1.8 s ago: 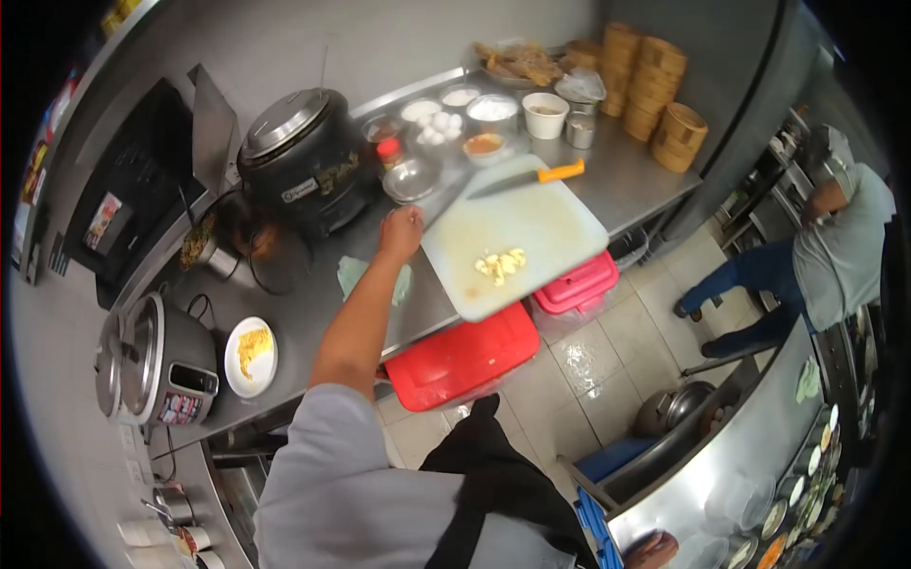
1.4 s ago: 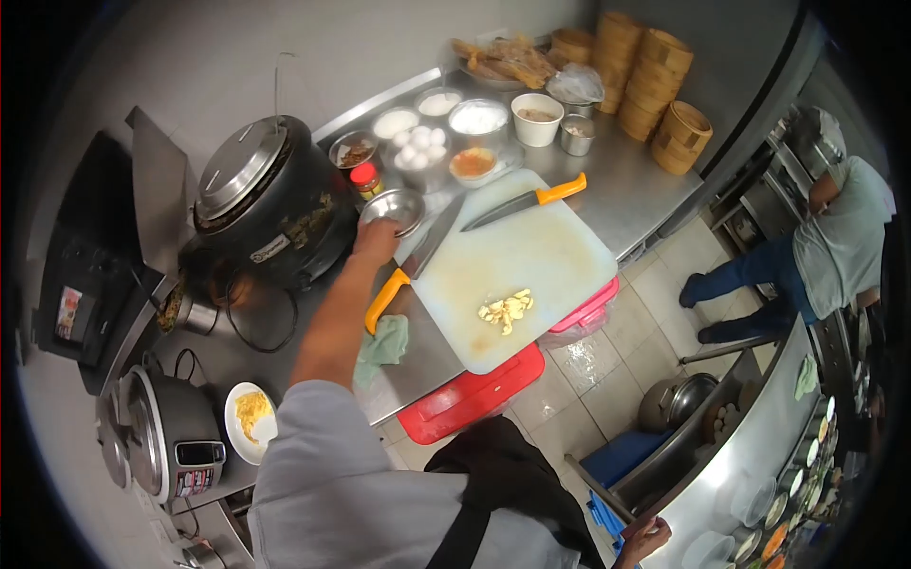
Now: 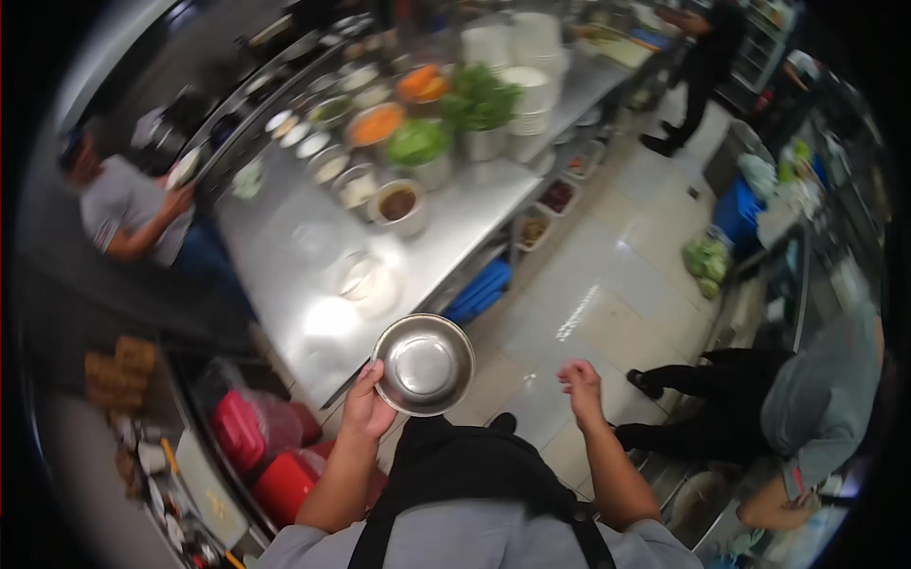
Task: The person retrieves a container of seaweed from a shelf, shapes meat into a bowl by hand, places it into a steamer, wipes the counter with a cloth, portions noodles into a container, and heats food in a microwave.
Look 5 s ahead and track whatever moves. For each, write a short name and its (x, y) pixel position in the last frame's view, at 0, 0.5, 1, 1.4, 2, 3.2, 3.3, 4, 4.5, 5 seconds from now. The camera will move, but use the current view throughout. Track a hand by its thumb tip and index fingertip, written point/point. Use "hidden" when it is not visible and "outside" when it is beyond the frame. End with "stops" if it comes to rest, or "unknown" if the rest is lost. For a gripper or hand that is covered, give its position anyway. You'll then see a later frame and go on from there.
stainless steel bowl: (423, 364) (645, 306) (731, 210) (659, 161) (631, 140) (705, 183) (702, 191) (723, 265) (697, 302) (638, 433)
left hand: (379, 360)/(390, 350) (571, 269)/(571, 272) (719, 197)/(704, 211) (648, 159)/(638, 156) (614, 136)/(611, 137) (707, 199)/(705, 200) (704, 208)/(703, 208) (722, 274)/(720, 274) (703, 314)/(701, 319) (649, 446)/(635, 457)
right hand: (561, 363)/(560, 362) (636, 305)/(638, 307) (717, 229)/(718, 228) (750, 184)/(752, 184) (717, 118)/(719, 118) (680, 87)/(675, 87) (685, 92)/(680, 93) (642, 145)/(638, 144) (595, 206)/(593, 206) (536, 325)/(532, 324)

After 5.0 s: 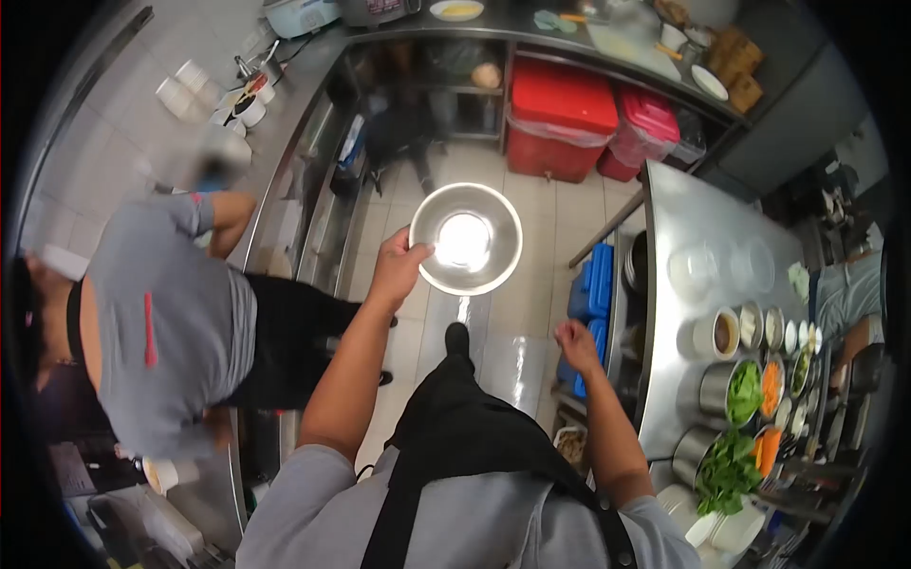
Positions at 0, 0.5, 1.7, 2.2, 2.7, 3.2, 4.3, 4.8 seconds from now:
stainless steel bowl: (465, 239) (469, 195) (457, 131) (514, 167) (488, 140) (526, 143) (502, 138) (479, 130)
left hand: (430, 245)/(434, 232) (447, 195)/(444, 204) (459, 116)/(452, 120) (513, 149)/(509, 152) (496, 130)/(491, 133) (526, 132)/(518, 134) (496, 125)/(494, 129) (470, 126)/(465, 124)
right hand: (560, 332)/(560, 334) (543, 244)/(544, 245) (414, 340)/(416, 344) (457, 327)/(456, 332) (430, 320)/(431, 326) (445, 277)/(444, 282) (503, 291)/(498, 300) (530, 312)/(524, 321)

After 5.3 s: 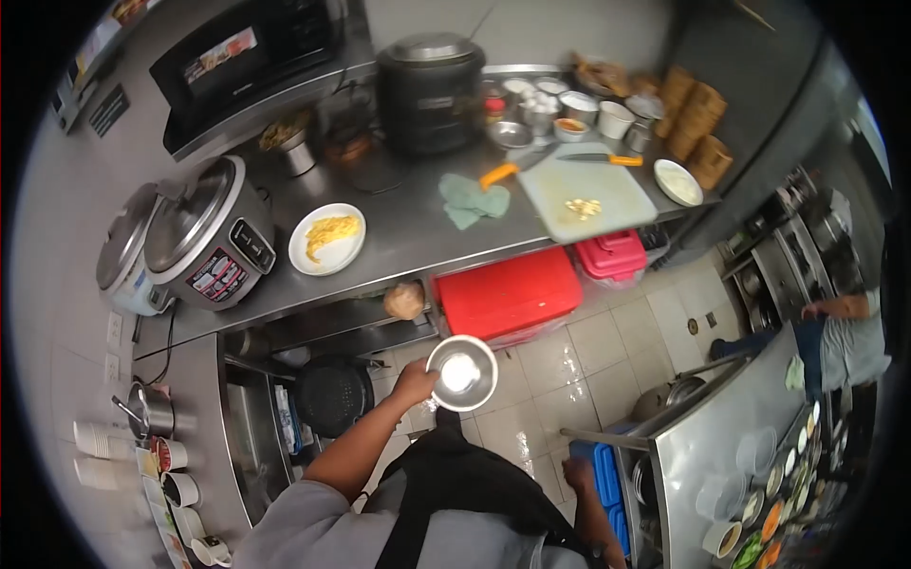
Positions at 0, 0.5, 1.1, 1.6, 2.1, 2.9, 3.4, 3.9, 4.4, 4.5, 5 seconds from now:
stainless steel bowl: (461, 373) (385, 215) (394, 204) (400, 195) (424, 176) (425, 213) (406, 224) (510, 415) (532, 291) (529, 261) (456, 201)
green cloth: (471, 201) (471, 201) (471, 201) (471, 201) (471, 201) (452, 263) (433, 168) (437, 179) stops
wide-bladed knife with orange handle: (517, 166) (517, 166) (521, 163) (522, 164) (535, 161) (543, 155) stops
left hand: (434, 371)/(438, 364) (362, 217)/(360, 196) (371, 200)/(371, 185) (377, 187)/(380, 173) (402, 168)/(400, 155) (409, 210)/(412, 194) (370, 213)/(377, 188) (480, 411)/(485, 415) (506, 275)/(511, 275) (500, 251)/(505, 254) (445, 205)/(450, 209)
right hand: (567, 456)/(568, 464) (472, 230)/(478, 216) (477, 183)/(484, 168) (478, 176)/(480, 173) (490, 161)/(498, 158) (428, 249)/(435, 234) (453, 175)/(467, 164) (543, 435)/(546, 420) (611, 411)/(618, 411) (619, 403)/(626, 403) (645, 172)/(657, 160)

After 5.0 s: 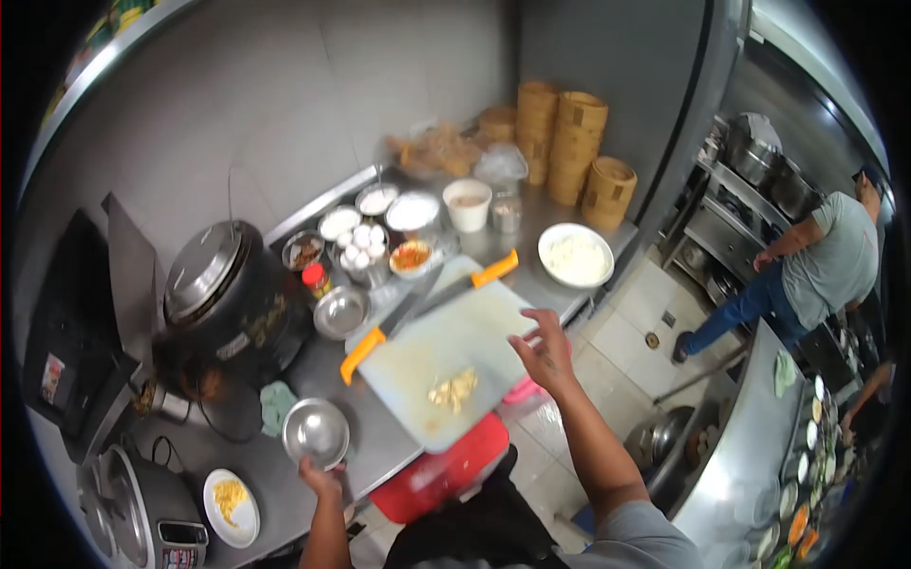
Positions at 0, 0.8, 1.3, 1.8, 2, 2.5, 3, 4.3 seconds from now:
stainless steel bowl: (316, 434) (306, 446) (312, 436) (287, 472) (282, 475) stops
white paper tub of meat: (467, 205) (468, 200) (432, 247) (316, 463) (309, 467) (320, 459) (333, 444) (346, 440)
left hand: (305, 449)/(314, 444) (302, 464)/(304, 468) (310, 455)/(315, 448) (278, 490)/(286, 488) (275, 500)/(276, 499) (316, 475)/(311, 473) (313, 477)/(310, 474) (327, 452)/(345, 455)
right hand: (513, 338)/(526, 309) (461, 204)/(461, 198) (442, 257)/(446, 252) (334, 503)/(333, 489) (310, 471)/(303, 447) (321, 464)/(313, 442) (324, 457)/(319, 446) (338, 461)/(349, 421)

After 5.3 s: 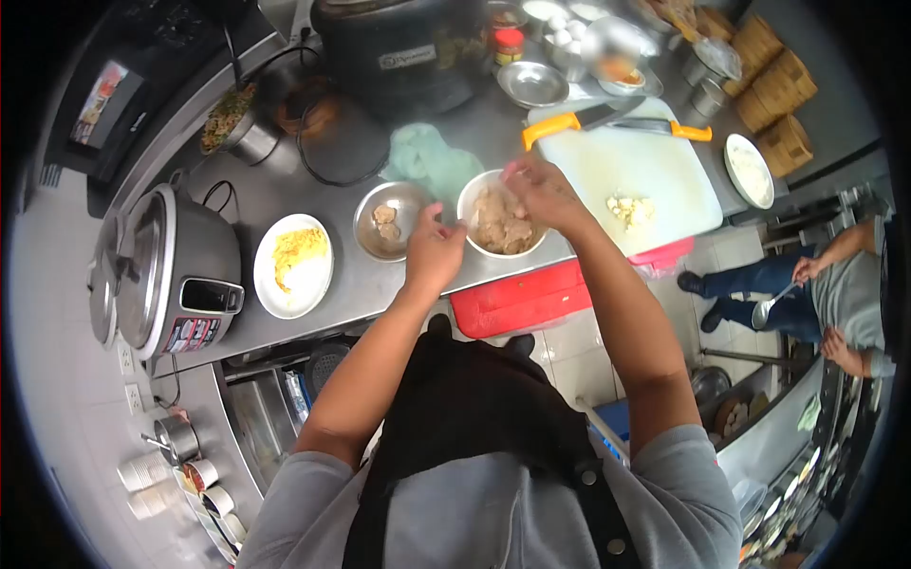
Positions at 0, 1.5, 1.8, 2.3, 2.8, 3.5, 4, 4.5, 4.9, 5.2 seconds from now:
white paper tub of meat: (503, 213) (503, 214) (497, 219) (492, 223) (470, 208) (477, 222) stops
left hand: (463, 223)/(440, 204) (429, 252)/(426, 235) (464, 239)/(447, 214) (457, 245)/(445, 224) (453, 237)/(442, 217) (447, 251)/(420, 219) (472, 259)/(460, 225) (446, 250)/(447, 223) (445, 234)/(437, 198) (323, 211)/(340, 206)
right hand: (511, 182)/(510, 171) (500, 233)/(512, 215) (488, 244)/(503, 224) (465, 254)/(467, 220) (459, 236)/(478, 208) (480, 223)/(483, 214) (481, 217)/(481, 211) (465, 212)/(473, 199) (454, 195)/(468, 190) (443, 173)/(455, 172)

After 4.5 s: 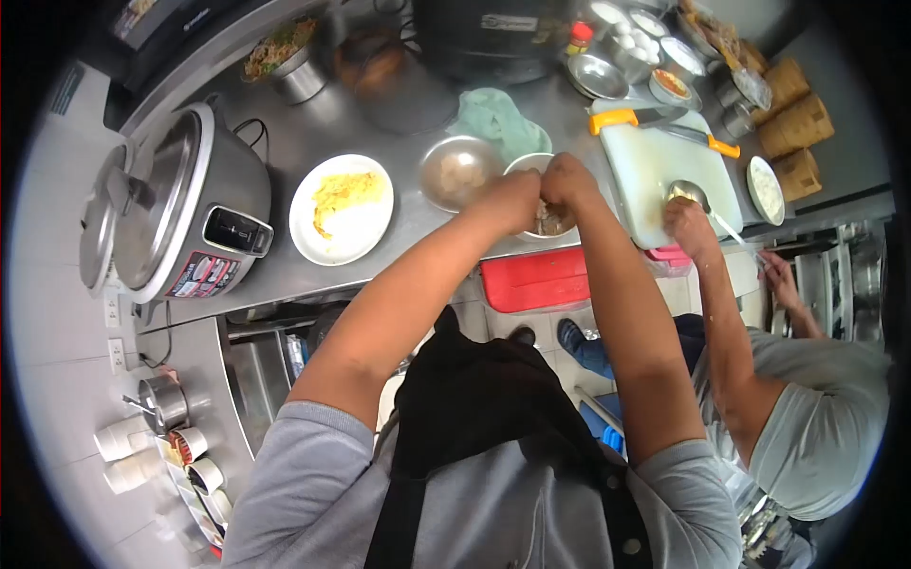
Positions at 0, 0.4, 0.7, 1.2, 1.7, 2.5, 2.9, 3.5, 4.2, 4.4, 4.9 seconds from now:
white paper tub of meat: (542, 196) (542, 196) (542, 196) (542, 196) (542, 196) (548, 176) (567, 178) (567, 178) (571, 181) (576, 180) (578, 183)
piece of raw meat: hidden hidden (427, 163) (467, 168) hidden hidden hidden hidden hidden hidden hidden
piece of raw meat: hidden hidden (567, 132) (529, 163) (485, 201) hidden hidden hidden hidden hidden hidden
left hand: (528, 209)/(531, 184) (538, 191)/(533, 156) (422, 143)/(435, 143) (471, 174)/(469, 156) (428, 160)/(422, 162) (518, 182)/(507, 169) (549, 182)/(543, 151) (455, 166)/(449, 147) (552, 208)/(535, 175) (556, 204)/(542, 171) (550, 202)/(544, 163)
right hand: (546, 177)/(550, 167) (535, 159)/(545, 158) (551, 133)/(555, 135) (504, 252)/(504, 232) (495, 219)/(490, 191) (543, 185)/(543, 176) (560, 172)/(558, 161) (511, 144)/(512, 128) (539, 188)/(541, 175) (555, 178)/(553, 169) (551, 207)/(558, 174)

